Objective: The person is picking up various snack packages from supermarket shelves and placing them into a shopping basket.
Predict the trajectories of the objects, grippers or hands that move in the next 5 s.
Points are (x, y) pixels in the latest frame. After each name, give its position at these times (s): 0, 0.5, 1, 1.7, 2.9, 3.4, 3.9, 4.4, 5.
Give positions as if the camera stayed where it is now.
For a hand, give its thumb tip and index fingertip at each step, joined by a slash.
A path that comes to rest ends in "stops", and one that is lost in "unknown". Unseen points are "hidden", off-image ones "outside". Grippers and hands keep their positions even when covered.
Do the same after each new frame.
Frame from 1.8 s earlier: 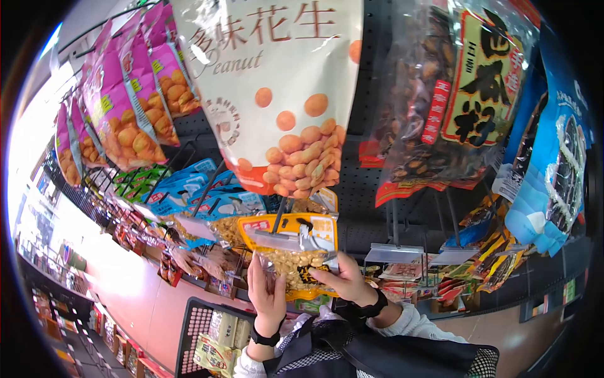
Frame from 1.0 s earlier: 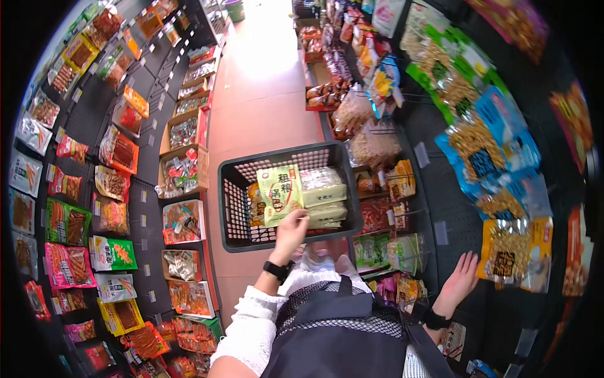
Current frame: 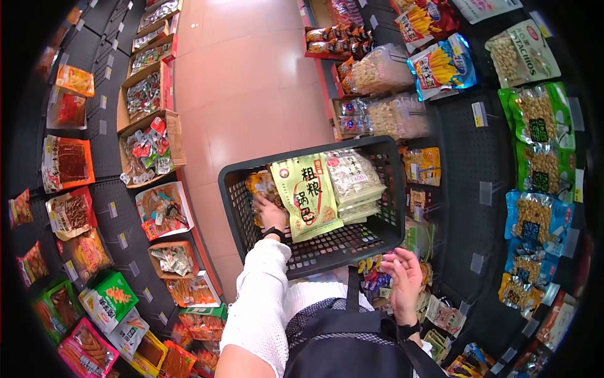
yellow peanut packet: (264, 192) (256, 205) (354, 247) (514, 323) (530, 318) (528, 322) (528, 322) (527, 316) (518, 309)
left hand: (274, 204)/(255, 193) (254, 209)/(253, 210) (340, 252)/(338, 238) (498, 312)/(517, 305) (520, 305)/(537, 297) (520, 305)/(537, 297) (521, 305)/(538, 298) (520, 306)/(537, 298) (446, 278)/(452, 273)
right hand: (398, 259)/(398, 248) (420, 270)/(419, 261) (434, 300)/(438, 281) (491, 320)/(495, 313) (516, 315)/(517, 308) (514, 315)/(516, 308) (515, 316)/(517, 308) (513, 313)/(516, 306) (500, 311)/(502, 302)

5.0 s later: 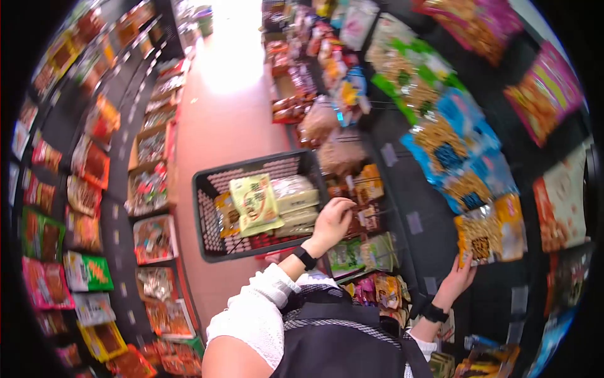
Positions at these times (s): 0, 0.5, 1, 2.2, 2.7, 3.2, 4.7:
yellow peanut packet: (489, 232) (497, 215) stops
yellow peanut packet: (227, 214) (216, 208) (215, 203) (303, 159) (468, 244) (502, 267) (501, 265)
left hand: (349, 210)/(351, 202) (232, 223)/(224, 222) (238, 216)/(219, 207) (311, 202)/(306, 169) (442, 245)/(462, 225) (478, 255)/(480, 252) (489, 257)/(492, 249)
right hand: (472, 257)/(473, 251) (358, 200)/(371, 196) (298, 191)/(314, 186) (296, 218)/(312, 190) (443, 259)/(449, 251) (494, 279)/(496, 273) (501, 279)/(503, 273)

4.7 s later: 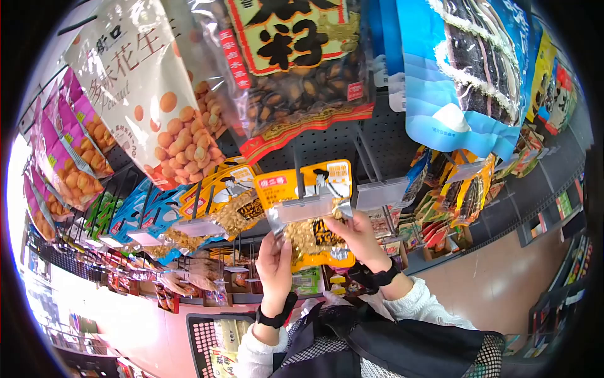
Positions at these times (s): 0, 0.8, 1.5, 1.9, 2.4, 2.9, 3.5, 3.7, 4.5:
yellow peanut packet: (308, 217) (334, 209) stops
yellow peanut packet: hidden hidden (260, 377) outside outside outside outside outside (313, 281)
left hand: (289, 241)/(282, 230) (223, 375)/(220, 374) outside outside outside outside outside outside (286, 284)/(291, 285)
right hand: (328, 223)/(323, 211) (290, 297)/(302, 278) (225, 366)/(215, 351) (224, 368)/(215, 354) (226, 373)/(217, 359) outside outside/(218, 376) (218, 374)/(212, 365) (333, 271)/(332, 261)

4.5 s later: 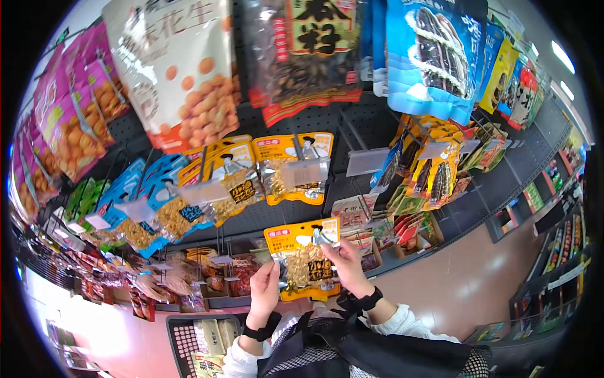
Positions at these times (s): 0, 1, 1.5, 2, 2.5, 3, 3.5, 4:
yellow peanut packet: (304, 259) (327, 193) (331, 201) (324, 196) (299, 181) (310, 190) stops
light green rice cracker bag: (209, 366) (209, 366) (209, 366) (209, 366) (209, 366) (209, 366) (209, 366) (223, 377)
left hand: (277, 264)/(281, 265) (280, 204)/(286, 202) (285, 209)/(293, 208) (273, 200)/(283, 203) (267, 203)/(259, 196) (232, 324)/(224, 317) outside outside
right hand: (323, 246)/(321, 238) (350, 175)/(340, 175) (348, 181)/(337, 179) (339, 172)/(334, 178) (331, 175)/(331, 165) (287, 309)/(283, 304) unknown

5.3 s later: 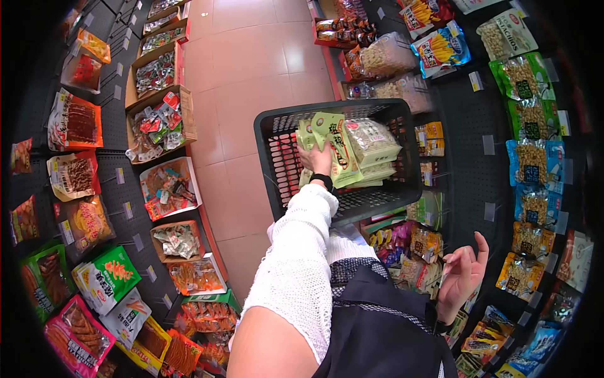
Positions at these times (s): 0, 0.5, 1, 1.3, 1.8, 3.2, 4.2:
light green rice cracker bag: (332, 146) (341, 145) (374, 150) (338, 143) (392, 140) (486, 244) (475, 229)
left hand: (329, 138)/(319, 141) (342, 153)/(335, 148) (361, 167)/(360, 168) (320, 137)/(324, 141) (380, 156)/(380, 160) (495, 233)/(492, 234) (487, 224)/(486, 220)
right hand: (466, 248)/(477, 229) (459, 251)/(461, 240) (460, 238)/(457, 230) (462, 240)/(460, 232) (476, 244)/(476, 235) (489, 258)/(488, 253) (473, 247)/(476, 244)

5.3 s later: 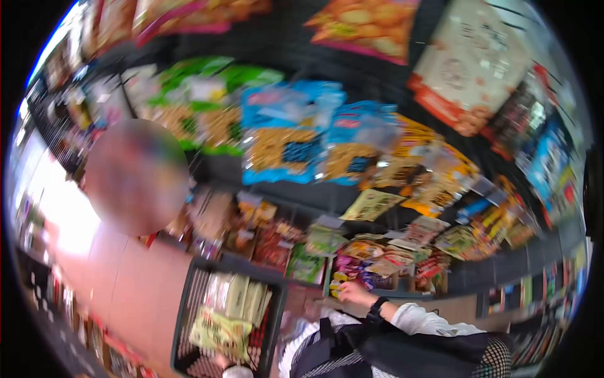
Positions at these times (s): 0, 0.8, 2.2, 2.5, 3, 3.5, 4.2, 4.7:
light green rice cracker bag: (221, 334) (238, 329) (395, 231) (393, 224) (389, 213) (377, 225) stops
pale green pistachio bag: hidden hidden hidden hidden hidden (243, 343) (223, 332) (218, 330)
left hand: (215, 346)/(216, 342) (233, 338)/(228, 331) (381, 220)/(381, 221) (379, 216)/(378, 215) (362, 234)/(360, 231) (264, 323)/(262, 319) (218, 339)/(216, 340) (202, 331)/(204, 333)
right hand: (337, 294)/(335, 287) (329, 292)/(327, 286) (409, 223)/(408, 221) (407, 217)/(406, 214) (402, 208)/(405, 203) (372, 267)/(375, 259) (321, 295)/(321, 287) (300, 305)/(300, 295)

